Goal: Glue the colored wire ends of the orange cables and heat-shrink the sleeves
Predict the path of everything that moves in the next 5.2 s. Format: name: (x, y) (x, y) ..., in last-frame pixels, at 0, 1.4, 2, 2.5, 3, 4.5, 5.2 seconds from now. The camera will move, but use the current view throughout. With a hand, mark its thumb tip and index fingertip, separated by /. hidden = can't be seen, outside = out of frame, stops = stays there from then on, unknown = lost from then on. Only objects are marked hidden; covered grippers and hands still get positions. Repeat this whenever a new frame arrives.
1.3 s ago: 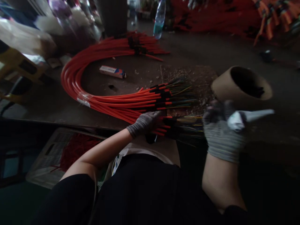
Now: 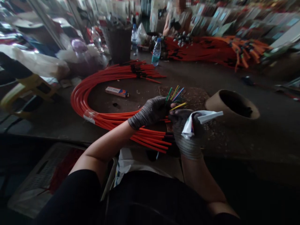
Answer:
white glue tube: hidden (162, 111) (171, 133) (172, 133) (210, 121) (211, 128) (170, 134)
orange cable with colored wires: (157, 116) (143, 120) (153, 135) (154, 134) (161, 126) hidden hidden
orange cable with colored wires: hidden hidden hidden hidden hidden (161, 120) (141, 133)
left hand: (175, 110)/(170, 109) (151, 95)/(153, 93) (183, 173)/(186, 161) (180, 167)/(182, 158) (158, 129)/(159, 125) (192, 105)/(188, 105) (160, 149)/(151, 105)

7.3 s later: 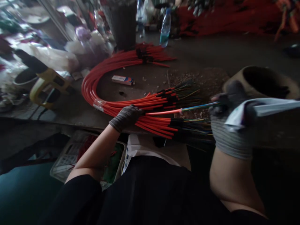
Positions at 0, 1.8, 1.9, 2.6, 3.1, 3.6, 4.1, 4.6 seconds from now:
white glue tube: (253, 109) hidden (219, 105) (172, 119) (173, 98) (176, 106) (177, 129) hidden
orange cable with colored wires: hidden (164, 102) (161, 104) (141, 122) (147, 112) (148, 117) (161, 131) (167, 115)
left hand: (139, 112)/(142, 111) (194, 83)/(189, 83) (190, 81)/(186, 83) (164, 137)/(151, 92) (155, 76)/(157, 73) (158, 109)/(165, 96) (190, 175)/(197, 172) (158, 119)/(159, 109)

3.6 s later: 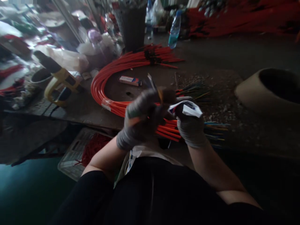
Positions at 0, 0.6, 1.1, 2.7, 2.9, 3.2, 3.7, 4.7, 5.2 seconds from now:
white glue tube: (187, 108) (187, 132) hidden (266, 107) (263, 108) (260, 109) (231, 114) (186, 120) (194, 112)
orange cable with colored wires: (159, 119) (168, 133) (175, 117) hidden hidden hidden hidden hidden hidden
orange cable with colored wires: hidden hidden hidden (188, 97) (190, 98) (188, 99) (184, 115) (165, 118) (164, 122)
left hand: (170, 110)/(178, 97) (200, 181)/(208, 178) (165, 121)/(166, 111) (213, 99)/(212, 92) (215, 98)/(205, 98) (215, 97)/(205, 95) (212, 95)/(204, 93) (182, 115)/(175, 89) (171, 83)/(166, 84)
right hand: (177, 111)/(173, 112) (178, 135)/(175, 136) unknown

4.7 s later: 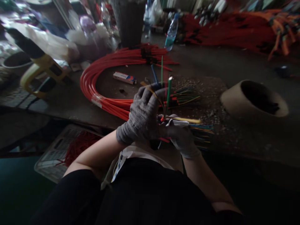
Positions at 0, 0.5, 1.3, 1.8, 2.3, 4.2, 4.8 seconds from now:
white glue tube: (178, 122) (187, 116) (192, 137) (208, 136) (243, 129) (180, 119) (168, 116)
orange cable with colored wires: (159, 120) (158, 123) (166, 130) (173, 124) (178, 124) hidden hidden
left hand: (176, 118)/(171, 91) (168, 84)/(162, 85) (209, 191)/(203, 177) (172, 132)/(178, 119) (178, 126)/(177, 120) (138, 110)/(153, 102) (132, 109)/(159, 97)
right hand: (172, 120)/(166, 124) (174, 109)/(171, 108) (181, 134)/(175, 135) (197, 129)/(194, 129) (243, 125)/(227, 118) (166, 115)/(164, 114) (160, 113)/(156, 113)

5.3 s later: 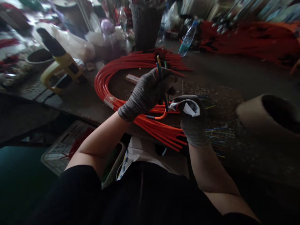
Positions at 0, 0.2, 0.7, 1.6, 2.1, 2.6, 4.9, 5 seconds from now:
white glue tube: (187, 106) (176, 119) (191, 134) (267, 130) outside outside (207, 147) (207, 143)
orange cable with colored wires: (160, 117) (160, 117) (165, 128) (174, 121) hidden hidden hidden hidden
orange cable with colored wires: hidden hidden hidden hidden hidden (205, 127) hidden (183, 134)
left hand: (175, 78)/(173, 83) (172, 75)/(170, 80) (204, 194)/(206, 186) (151, 117)/(153, 115) (183, 122)/(184, 117) (213, 133)/(216, 123) unknown
right hand: (181, 103)/(177, 103) (173, 111)/(170, 108) (183, 130)/(178, 131) (258, 120)/(229, 112) (284, 141)/(273, 133) outside/(263, 128) (198, 138)/(194, 133) (198, 135)/(194, 130)

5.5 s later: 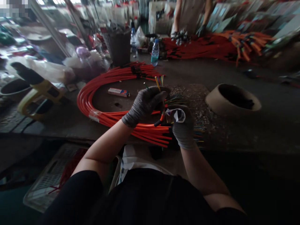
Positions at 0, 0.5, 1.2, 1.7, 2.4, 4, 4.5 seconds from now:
white glue tube: (177, 115) (176, 115) (181, 141) (227, 125) (200, 113) (203, 125) (177, 132)
orange cable with colored wires: (161, 119) (159, 122) (166, 141) (173, 127) hidden hidden hidden
orange cable with colored wires: hidden hidden hidden hidden (161, 108) (164, 125) (155, 129)
left hand: (170, 92)/(170, 93) (161, 100)/(162, 99) (186, 188)/(193, 180) (165, 131)/(167, 126) (168, 114)/(168, 107) (167, 112)/(171, 106) (153, 125)/(164, 107)
right hand: (174, 111)/(170, 109) (171, 114)/(169, 113) (173, 138)/(171, 139) (220, 119)/(208, 117) (199, 111)/(189, 110) (190, 120)/(188, 116) (168, 127)/(164, 126)

